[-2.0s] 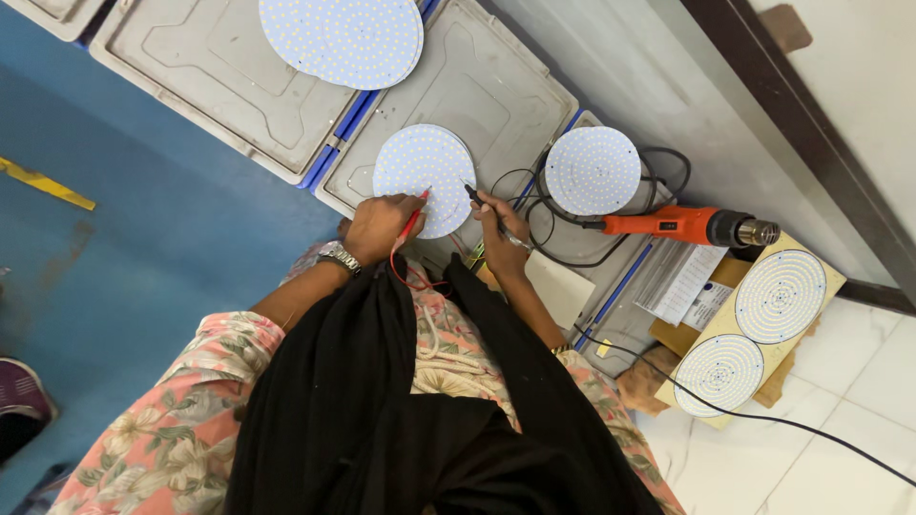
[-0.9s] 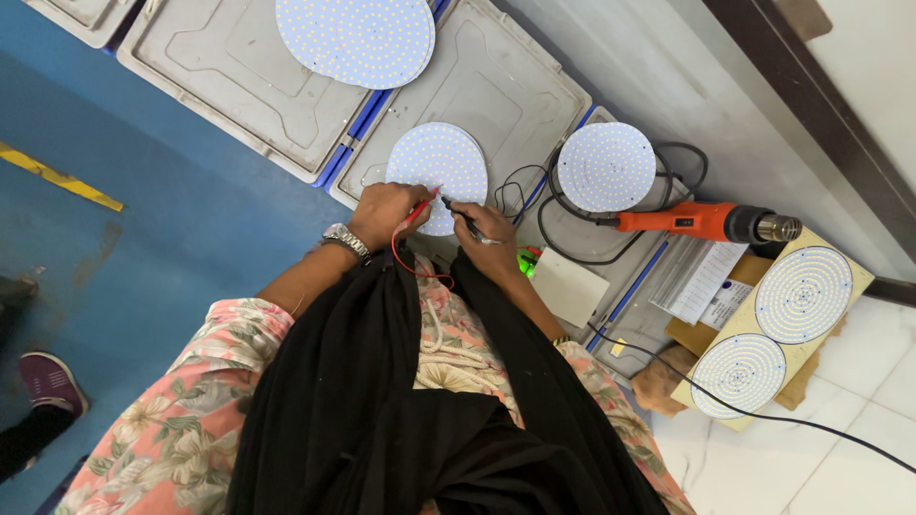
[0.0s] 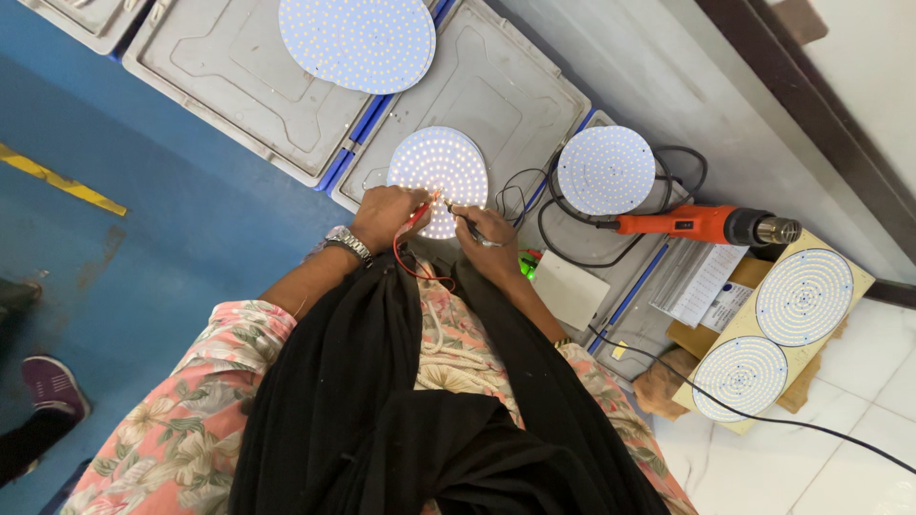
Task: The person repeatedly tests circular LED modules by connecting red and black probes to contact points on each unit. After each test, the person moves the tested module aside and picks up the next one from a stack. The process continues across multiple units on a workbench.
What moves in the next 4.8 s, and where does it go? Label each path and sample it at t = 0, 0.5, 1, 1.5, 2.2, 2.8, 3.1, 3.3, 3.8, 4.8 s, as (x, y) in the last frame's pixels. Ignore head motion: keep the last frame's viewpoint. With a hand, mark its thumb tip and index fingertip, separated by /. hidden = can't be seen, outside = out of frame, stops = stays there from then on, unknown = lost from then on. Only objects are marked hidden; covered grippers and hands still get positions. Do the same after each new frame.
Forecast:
red test probe: (421, 213) (431, 202) (447, 173) (422, 207) (350, 214) (323, 212) (334, 226) (336, 240) (418, 221) (424, 218)
black test probe: (462, 219) (471, 215) (478, 180) (467, 221) (493, 142) (474, 65) outside (435, 21) (508, 192) (468, 219)
round white LED module: (437, 182) (437, 182) (437, 182) (437, 182) (438, 180) (417, 117) (363, 10) (369, 22) stops
left hand: (430, 214)/(425, 205) (438, 205)/(434, 196) (457, 190)/(441, 172) (432, 207)/(425, 203) (359, 207)/(356, 197) (331, 206)/(324, 197) (339, 222)/(334, 210) (345, 234)/(341, 226) (426, 221)/(424, 209) (432, 216)/(429, 205)
right hand: (458, 220)/(456, 208) (465, 215)/(464, 204) (463, 182)/(462, 188) (461, 218)/(458, 210) (450, 184)/(475, 151) (442, 90)/(456, 65) (376, 4)/outside (392, 36)/outside (501, 198)/(497, 183) (465, 228)/(465, 211)

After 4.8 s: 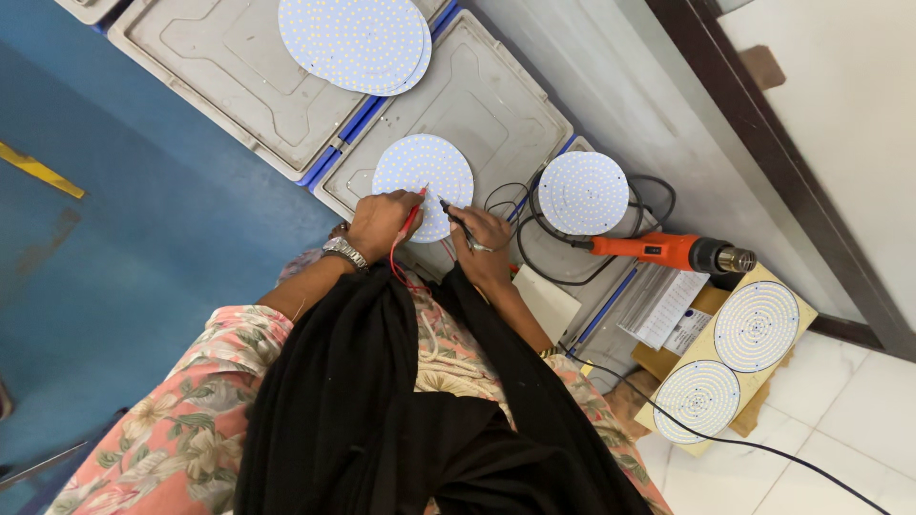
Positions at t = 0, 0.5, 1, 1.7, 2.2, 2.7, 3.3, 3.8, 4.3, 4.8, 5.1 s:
red test probe: (412, 215) (414, 212) (415, 210) (417, 200) (447, 165) (433, 183) (372, 201) (308, 170) (325, 147) (367, 168) (399, 204)
black test probe: (455, 217) (451, 217) (449, 216) (454, 213) (475, 170) (465, 194) (464, 131) (478, 83) outside (485, 111) (495, 195)
round white LED module: (422, 187) (422, 187) (422, 187) (422, 187) (422, 187) (422, 187) (423, 177) (440, 139) outside (361, 19) (361, 19)
left hand: (420, 212)/(417, 202) (421, 211)/(419, 200) (423, 207)/(419, 199) (427, 196)/(415, 194) (452, 175)/(433, 154) (437, 187)/(427, 179) (380, 198)/(376, 188) (314, 165)/(306, 141) (330, 148)/(327, 124) (370, 174)/(372, 158) (404, 207)/(408, 193)
right hand: (452, 225)/(453, 210) (449, 227)/(448, 210) (446, 228)/(446, 208) (448, 217)/(443, 200) (456, 160)/(447, 170) (460, 190)/(454, 189) (445, 158)/(453, 136) (453, 101)/(464, 79) outside (464, 112)/(473, 96) (491, 196)/(491, 183)

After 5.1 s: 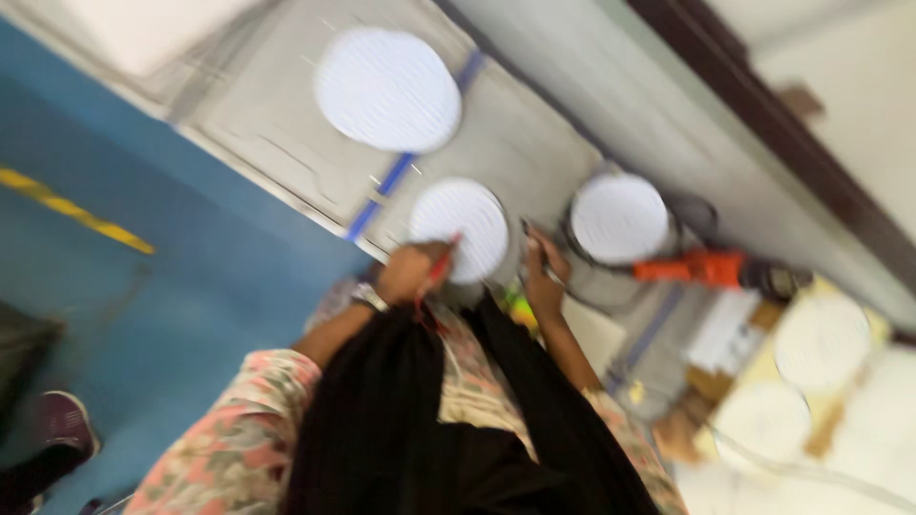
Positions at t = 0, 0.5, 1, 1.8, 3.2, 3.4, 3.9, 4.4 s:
red test probe: (444, 260) (442, 268) (441, 268) (442, 270) (440, 273) (442, 271) (477, 226) (443, 265)
black test probe: (535, 243) (508, 256) (490, 264) (486, 265) (484, 266) (484, 267) (502, 222) (489, 264)
left hand: (449, 263)/(451, 249) (448, 272)/(448, 257) (447, 269)/(446, 255) (447, 270)/(446, 256) (446, 273)/(441, 261) (447, 271)/(441, 261) (478, 234)/(464, 224) (449, 260)/(445, 252)
right hand: (532, 245)/(531, 231) (507, 262)/(506, 249) (492, 271)/(490, 258) (484, 270)/(483, 260) (480, 271)/(479, 261) (479, 266)/(478, 258) (479, 223)/(484, 236) (480, 256)/(478, 254)

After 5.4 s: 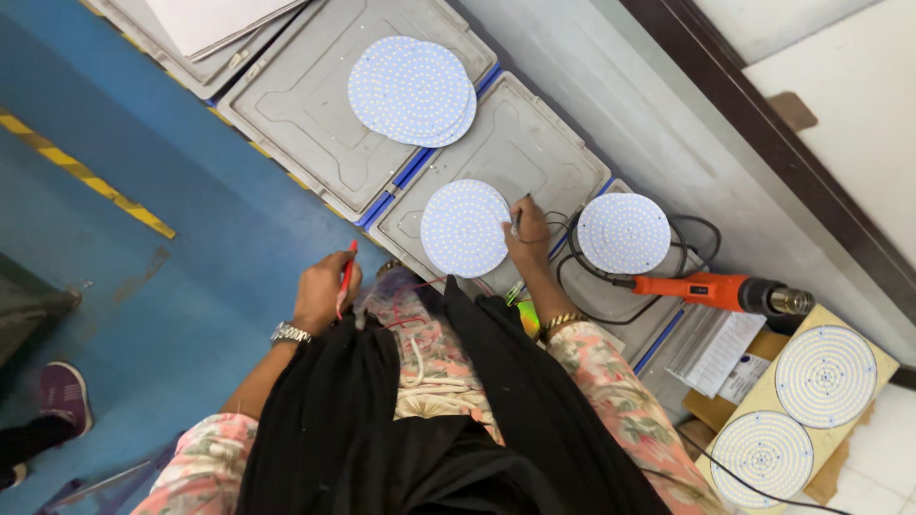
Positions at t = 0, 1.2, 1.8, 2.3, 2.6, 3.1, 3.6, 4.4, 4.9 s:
red test probe: (348, 273) (359, 256) (455, 246) (451, 249) (450, 249) (451, 251) (450, 251) (462, 224) (456, 223)
black test probe: (520, 217) (462, 62) (521, 225) (504, 248) (491, 254) (486, 254) (486, 256) (502, 230) (492, 230)
round white LED module: (465, 229) (421, 71) (413, 87) stops
left hand: (357, 266)/(353, 253) (367, 255)/(363, 240) (459, 250)/(460, 234) (456, 252)/(455, 239) (455, 250)/(454, 240) (454, 254)/(455, 241) (454, 256)/(456, 241) (467, 225)/(462, 218) (459, 226)/(456, 220)
right hand: (497, 223)/(514, 207) (428, 64)/(452, 39) (528, 226)/(520, 216) (506, 255)/(504, 242) (490, 260)/(488, 245) (483, 262)/(482, 247) (483, 263)/(482, 249) (486, 224)/(480, 233) (477, 224)/(473, 234)

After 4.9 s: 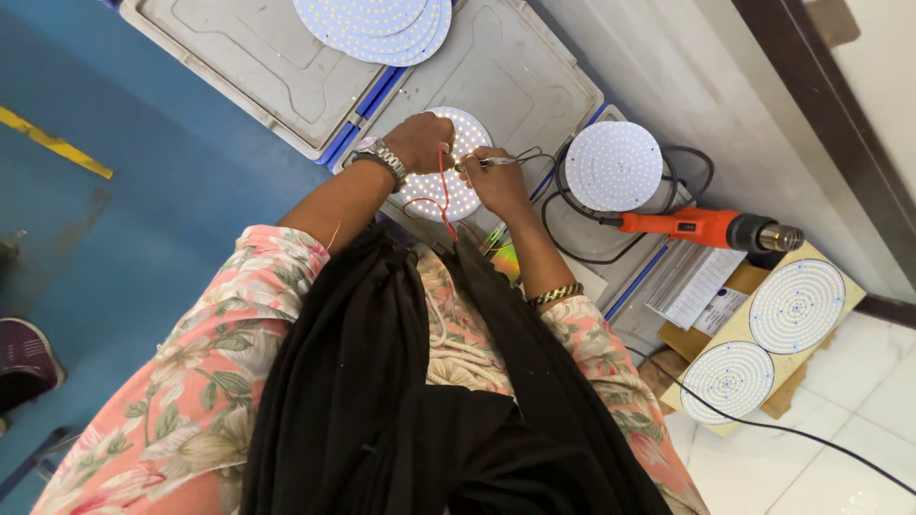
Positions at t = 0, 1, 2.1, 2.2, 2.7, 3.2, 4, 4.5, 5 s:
red test probe: (442, 156) (423, 182) (320, 179) (325, 181) (423, 189) stops
black test probe: (484, 163) (478, 186) outside outside (510, 139) (478, 195) (467, 197) stops
round white LED module: (442, 167) (442, 167) outside outside outside stops
left hand: (446, 160)/(442, 152) (423, 186)/(423, 174) (330, 175)/(322, 160) (335, 178)/(329, 162) (427, 194)/(429, 177) (430, 195)/(428, 179) stops
right hand: (467, 157)/(463, 168) (469, 179)/(466, 168) outside outside (506, 144)/(502, 131) (479, 202)/(479, 189) (463, 203)/(463, 187) (461, 205)/(460, 188) (461, 195)/(458, 186)

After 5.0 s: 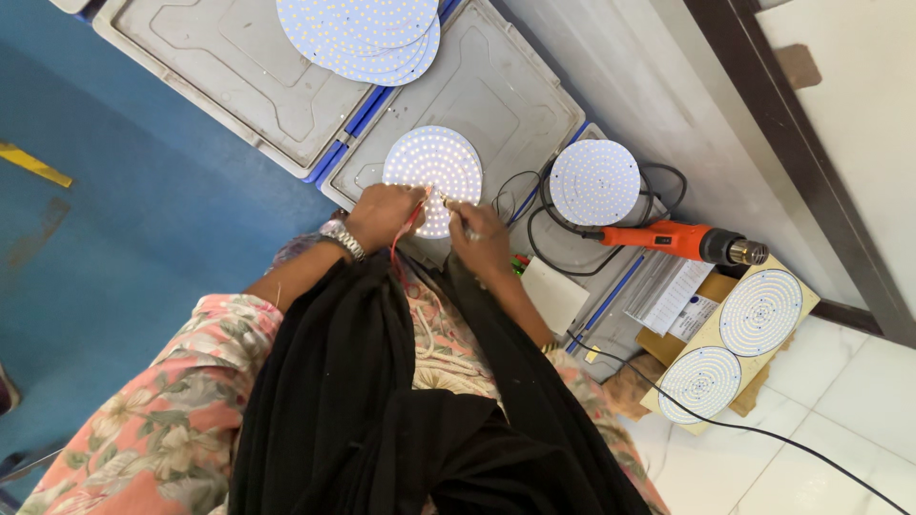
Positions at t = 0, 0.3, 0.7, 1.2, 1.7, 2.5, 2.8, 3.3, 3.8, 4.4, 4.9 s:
red test probe: (419, 209) (426, 177) (430, 176) (420, 201) (414, 204) (325, 192) (335, 179) (392, 200) (422, 218) stops
black test probe: (461, 217) (471, 172) (463, 164) (460, 213) (463, 205) (508, 78) outside (470, 43) (502, 207) (478, 205) (453, 206)
round white LED module: (431, 183) (431, 183) (431, 183) (431, 183) (431, 183) (452, 120) outside outside stops
left hand: (421, 210)/(417, 203) (436, 184)/(429, 173) (437, 183)/(430, 169) (424, 202)/(422, 193) (415, 206)/(415, 193) (335, 187)/(331, 173) (343, 179)/(339, 163) (399, 202)/(398, 185) (426, 220)/(425, 206) (425, 221)/(424, 206) (426, 226)/(424, 216)
right hand: (454, 214)/(451, 205) (453, 170)/(454, 183) (453, 161)/(456, 180) (455, 205)/(449, 199) (459, 210)/(456, 195) (479, 90)/(495, 75) outside (453, 46)/(456, 39) (503, 212)/(502, 194) (480, 211)/(476, 198) (446, 209)/(446, 195)

